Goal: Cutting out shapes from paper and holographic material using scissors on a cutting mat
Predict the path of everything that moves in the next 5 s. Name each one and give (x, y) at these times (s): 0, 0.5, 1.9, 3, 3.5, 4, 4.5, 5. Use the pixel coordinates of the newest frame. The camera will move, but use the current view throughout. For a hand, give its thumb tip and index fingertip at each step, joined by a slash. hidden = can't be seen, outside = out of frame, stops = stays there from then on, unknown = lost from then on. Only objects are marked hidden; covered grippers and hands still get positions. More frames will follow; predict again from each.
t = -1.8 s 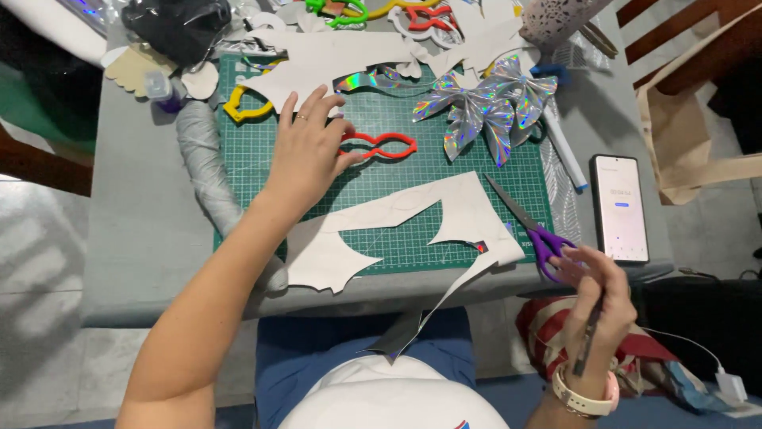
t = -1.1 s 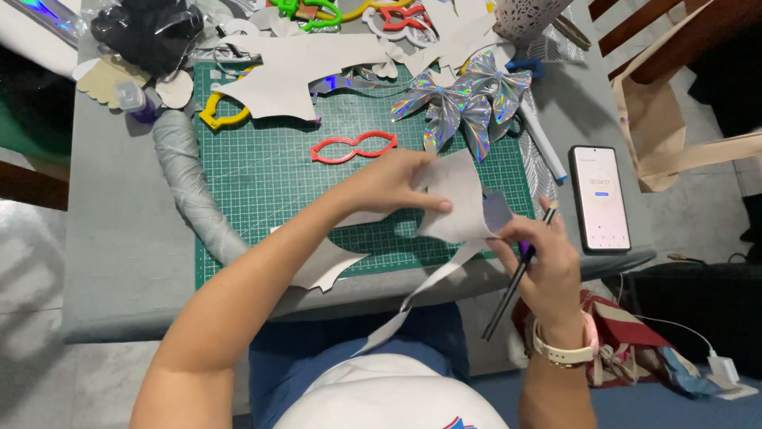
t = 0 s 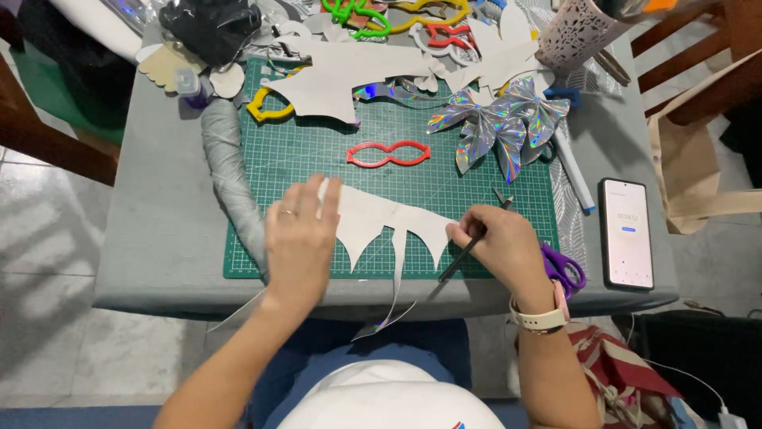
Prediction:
red bow-shaped plastic template: (388, 154) (389, 154) (424, 219) (427, 218) (432, 216) (505, 204) (417, 252) (435, 240)
white-backed holographic sheet with cutouts: (379, 220) (366, 216) (361, 211) (362, 220) (352, 223) (377, 131) (372, 114) (340, 99)
black pencil: (474, 241) (430, 178) (472, 243) (477, 238) (481, 242) (549, 250) (473, 277) (492, 267)
left hand: (329, 216)/(335, 180) (420, 270)/(415, 232) (394, 263)/(396, 229) (334, 250)/(330, 228) (317, 257)/(301, 258) (359, 120)/(345, 125) (367, 129)/(370, 100) (381, 234)/(379, 211)
right hand: (454, 228)/(466, 237) (408, 166)/(403, 135) (444, 233)/(446, 208) (446, 236)/(448, 214) (452, 234)/(458, 213) (514, 227)/(530, 212) (433, 266)/(444, 244) (450, 257)/(462, 232)

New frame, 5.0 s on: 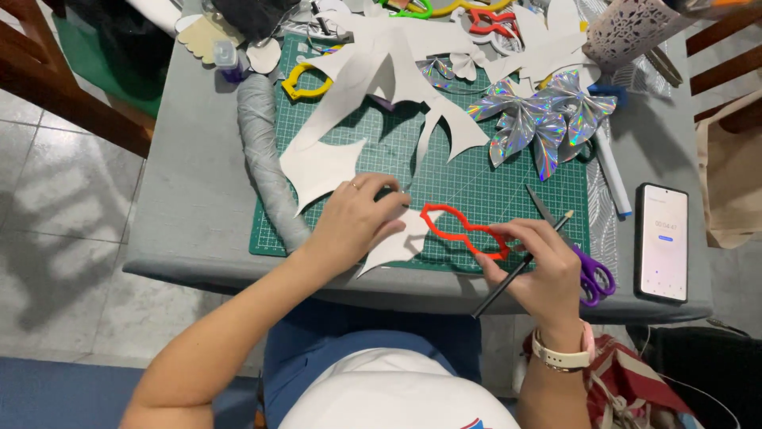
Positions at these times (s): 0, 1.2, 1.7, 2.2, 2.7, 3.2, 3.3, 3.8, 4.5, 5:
red bow-shaped plastic template: (466, 232) (396, 216) (397, 211) (391, 168) (301, 157) (306, 155) stops
white-backed holographic sheet with cutouts: (375, 81) (387, 56) stops
black pencil: (523, 265) (450, 215) (455, 216) (434, 213) (352, 158) (356, 155) stops
left hand: (408, 223)/(407, 199) (372, 242)/(366, 205) (381, 246)/(367, 221) (310, 205)/(295, 194) (289, 218)/(292, 195) (289, 220)/(293, 193) (290, 220)/(292, 195) (293, 219)/(290, 194) (297, 179)/(283, 138) (297, 178)/(287, 143)
right hand: (479, 251)/(494, 227) (418, 222)/(413, 196) (418, 223)/(418, 198) (413, 183)/(418, 153) (322, 166)/(322, 140) (327, 164)/(324, 137) stops

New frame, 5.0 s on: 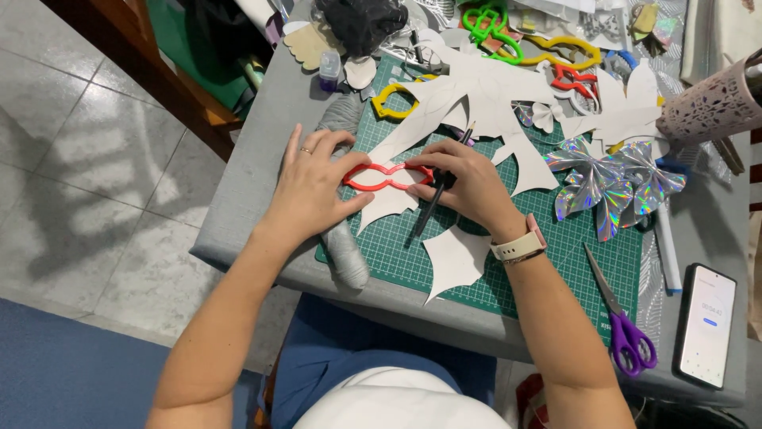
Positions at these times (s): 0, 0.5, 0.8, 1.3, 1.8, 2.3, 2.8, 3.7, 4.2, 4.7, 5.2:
red bow-shaped plastic template: (388, 178) (388, 178) (387, 178) (388, 179) (389, 179) (388, 177) (420, 173) (646, 272) (636, 282) stops
white-backed holographic sheet with cutouts: (472, 91) (472, 91) (472, 91) (472, 91) (472, 91) (472, 91) (472, 91) (472, 91) (482, 112) (482, 123) (488, 123)
black pencil: (439, 186) (440, 188) (440, 188) (442, 188) (449, 190) (446, 189) (473, 191) (671, 318) (700, 307) (653, 270) (653, 270)
left hand: (369, 197)/(368, 163) (367, 193)/(367, 165) (367, 193)/(365, 165) (368, 197)/(368, 166) (367, 196)/(366, 166) (365, 192)/(367, 164) (373, 189)/(363, 149) (450, 125)/(445, 100) (486, 91)/(475, 68) (485, 120)/(473, 57) (509, 111)/(492, 94)
right hand: (408, 190)/(408, 163) (409, 193)/(409, 166) (409, 194)/(409, 166) (412, 192)/(409, 164) (420, 188)/(417, 165) (417, 186)/(415, 165) (433, 189)/(443, 165) (640, 293)/(663, 285) (690, 306)/(693, 290) (651, 325)/(655, 323) (635, 371)/(647, 327)

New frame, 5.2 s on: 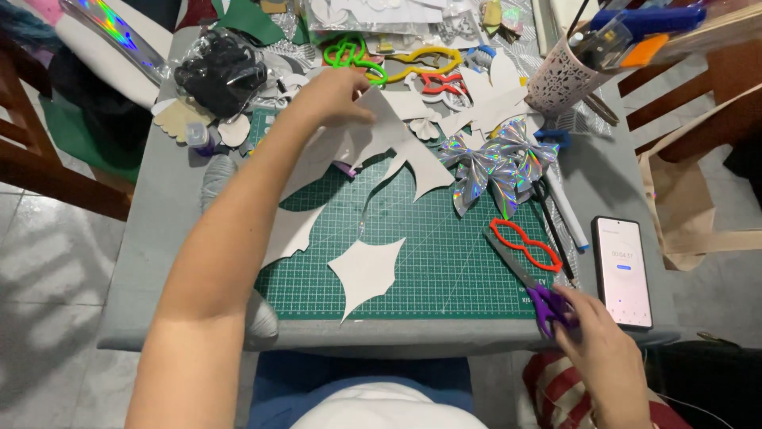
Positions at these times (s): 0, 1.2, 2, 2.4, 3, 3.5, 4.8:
white-backed holographic sheet with cutouts: (363, 137) (314, 197) (302, 192) (308, 233) (330, 252) (338, 270) (337, 268)
purple-handled scissors: (536, 290) (407, 216) (382, 230) (387, 228) (416, 333) (418, 323) (420, 321)
left hand: (376, 122)/(357, 111) (275, 157)/(294, 163) (215, 177)/(257, 166) (396, 263)/(402, 283) (381, 257)/(390, 247) (391, 278)/(399, 275) (408, 286)/(413, 295)
right hand: (555, 331)/(555, 286) (366, 262)/(381, 242) (351, 280)/(364, 264) (382, 251)/(384, 229) (404, 383)/(397, 359) (399, 364)/(397, 341) (396, 357)/(391, 336)

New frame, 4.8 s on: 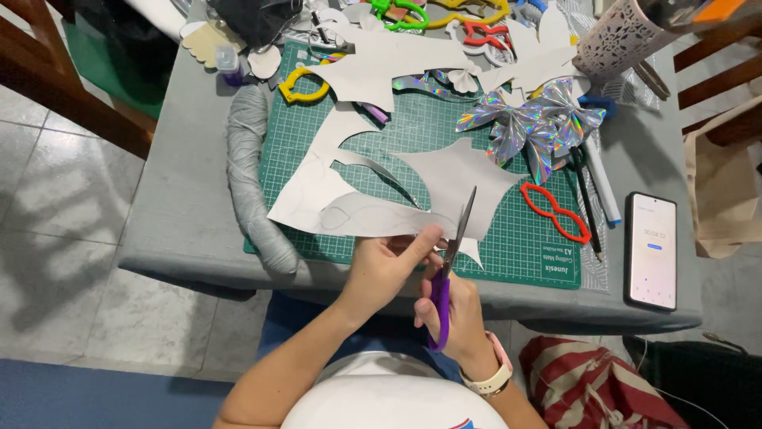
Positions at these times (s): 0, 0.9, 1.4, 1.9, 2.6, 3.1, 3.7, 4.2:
white-backed holographic sheet with cutouts: (363, 212) (372, 173) (373, 172) (381, 181) (369, 195) (368, 195) (371, 196) (376, 185)
left hand: (439, 232)/(441, 244) (427, 236)/(421, 248) (428, 236)/(419, 248) (431, 240)/(427, 249) (428, 246)/(424, 258) (427, 248)/(421, 262) (426, 253)/(420, 269) (420, 245)/(402, 222)
right hand: (421, 301)/(413, 285) (455, 326)/(455, 323) (449, 324)/(452, 309) (443, 322)/(452, 310) (430, 324)/(424, 311) (430, 325)/(430, 317) (437, 327)/(434, 317) (439, 324)/(438, 318)

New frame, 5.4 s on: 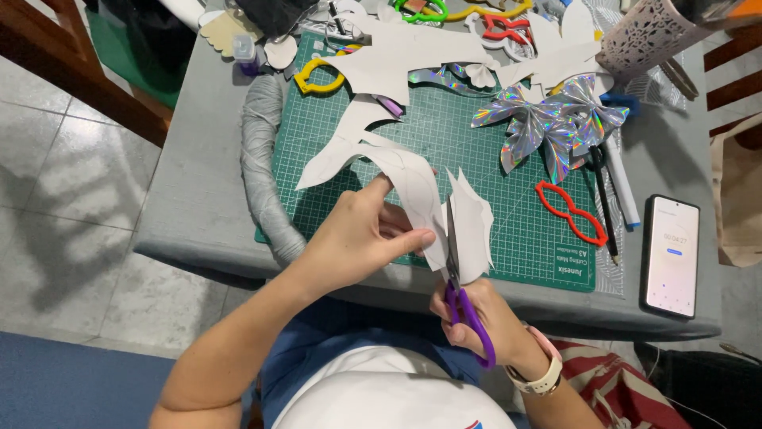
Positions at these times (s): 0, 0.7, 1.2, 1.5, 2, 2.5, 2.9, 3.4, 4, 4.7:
white-backed holographic sheet with cutouts: (399, 167) (403, 153) (413, 157) (415, 157) (418, 149) (425, 136) (425, 134) (434, 137) (435, 139) (440, 143)
purple-handled scissors: (456, 282) (456, 294) (455, 274) (458, 276) (458, 261) (459, 239) (460, 241) (460, 242) (459, 243) (459, 249)
left hand: (431, 241)/(420, 198) (429, 230)/(405, 198) (439, 236)/(423, 200) (439, 237)/(426, 195) (440, 224)/(419, 192) (443, 208)/(425, 164) (444, 209)/(416, 172) (441, 204)/(433, 144) (441, 213)/(437, 149) (436, 219)/(451, 156)
right hand: (451, 332)/(454, 325) (459, 339)/(448, 335) (452, 322)/(438, 314) (457, 324)/(448, 315) (455, 305)/(457, 303) (453, 279)/(455, 280) (454, 281)/(457, 281) (455, 284)/(461, 282) (453, 285)/(459, 283) (449, 298)/(459, 285)

